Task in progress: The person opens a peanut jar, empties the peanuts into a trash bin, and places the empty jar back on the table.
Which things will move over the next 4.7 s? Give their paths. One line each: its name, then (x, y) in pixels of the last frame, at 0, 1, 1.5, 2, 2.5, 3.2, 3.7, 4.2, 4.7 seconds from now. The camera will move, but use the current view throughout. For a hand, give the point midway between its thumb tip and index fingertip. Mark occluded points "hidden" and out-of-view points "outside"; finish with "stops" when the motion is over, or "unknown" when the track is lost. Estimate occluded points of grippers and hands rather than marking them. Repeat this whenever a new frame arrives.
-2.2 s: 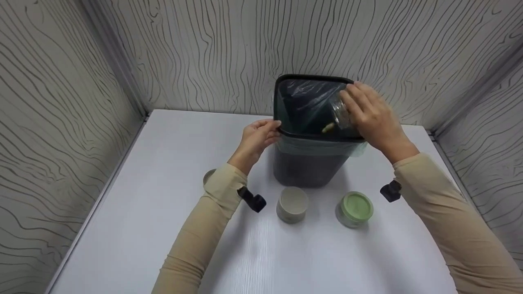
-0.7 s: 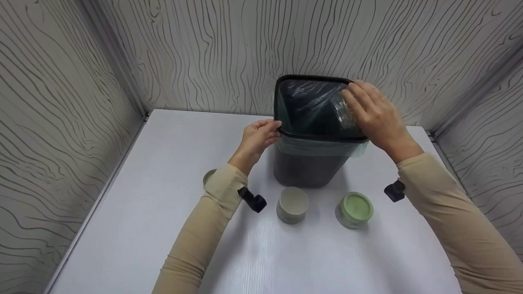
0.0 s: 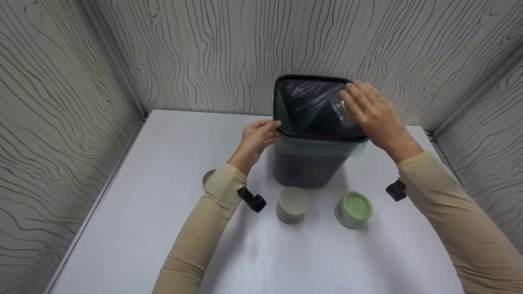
right hand: (355, 106) (353, 110) (352, 110) (351, 110) (350, 110) (349, 109) (351, 111) (343, 113) (343, 114)

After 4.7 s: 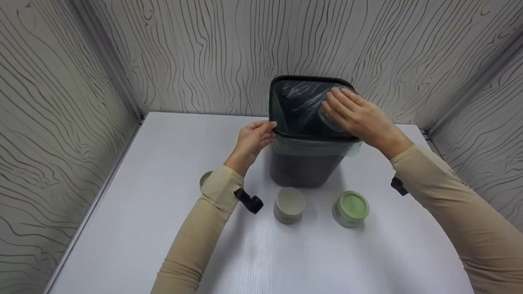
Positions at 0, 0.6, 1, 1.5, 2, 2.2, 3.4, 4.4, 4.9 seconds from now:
clear peanut jar: (336, 112) (339, 113) (341, 113) (343, 113) (346, 112) (348, 113) (352, 117) (339, 142) (321, 160)
left hand: (280, 131) (280, 132) (281, 131) (279, 134) (278, 143) (277, 147) (271, 180) (255, 188) (247, 192)
right hand: (338, 114) (347, 112) (349, 113) (352, 111) (357, 109) (359, 110) (362, 123) (345, 149) (327, 165)

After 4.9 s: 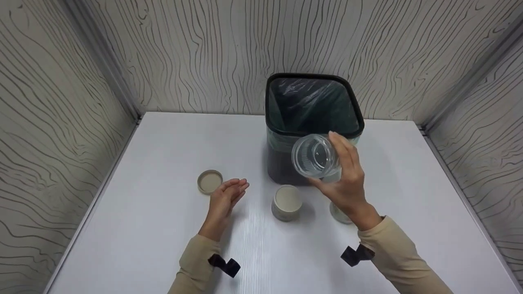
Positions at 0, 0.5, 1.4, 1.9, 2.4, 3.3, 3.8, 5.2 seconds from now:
clear peanut jar: (317, 157) (304, 171) (285, 180) (275, 180) (268, 180) (260, 176) (254, 179) (244, 182)
left hand: (245, 190) (236, 193) (232, 196) (230, 196) (226, 196) (221, 199) (221, 201) (220, 205)
right hand: (323, 161) (310, 175) (291, 186) (282, 186) (274, 186) (266, 183) (260, 186) (250, 191)

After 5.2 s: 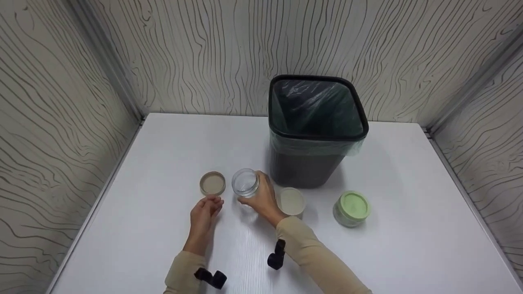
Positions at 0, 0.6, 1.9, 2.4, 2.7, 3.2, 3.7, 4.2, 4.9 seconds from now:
left hand: (222, 207) (220, 207) (222, 208) (224, 208) (225, 208) (226, 209) (226, 209) (230, 209) (236, 210)
right hand: (253, 193) (253, 194) (258, 191) (258, 191) (257, 192) (264, 196) (278, 201) (290, 207) (300, 212)

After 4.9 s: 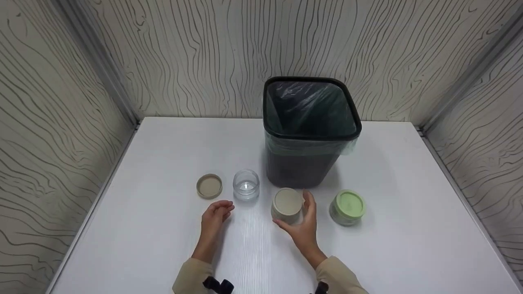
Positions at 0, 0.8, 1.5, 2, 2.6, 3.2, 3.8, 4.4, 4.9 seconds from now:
jar with beige lid: (287, 206) (287, 206) (286, 205) (286, 204) (290, 198) (287, 201) (283, 207) (275, 216) (277, 217)
left hand: (233, 212) (241, 212) (243, 213) (244, 213) (250, 210) (261, 209) (277, 212) (283, 220) (286, 220)
right hand: (297, 212) (295, 215) (293, 215) (292, 214) (297, 208) (295, 209) (289, 215) (283, 223) (285, 223)

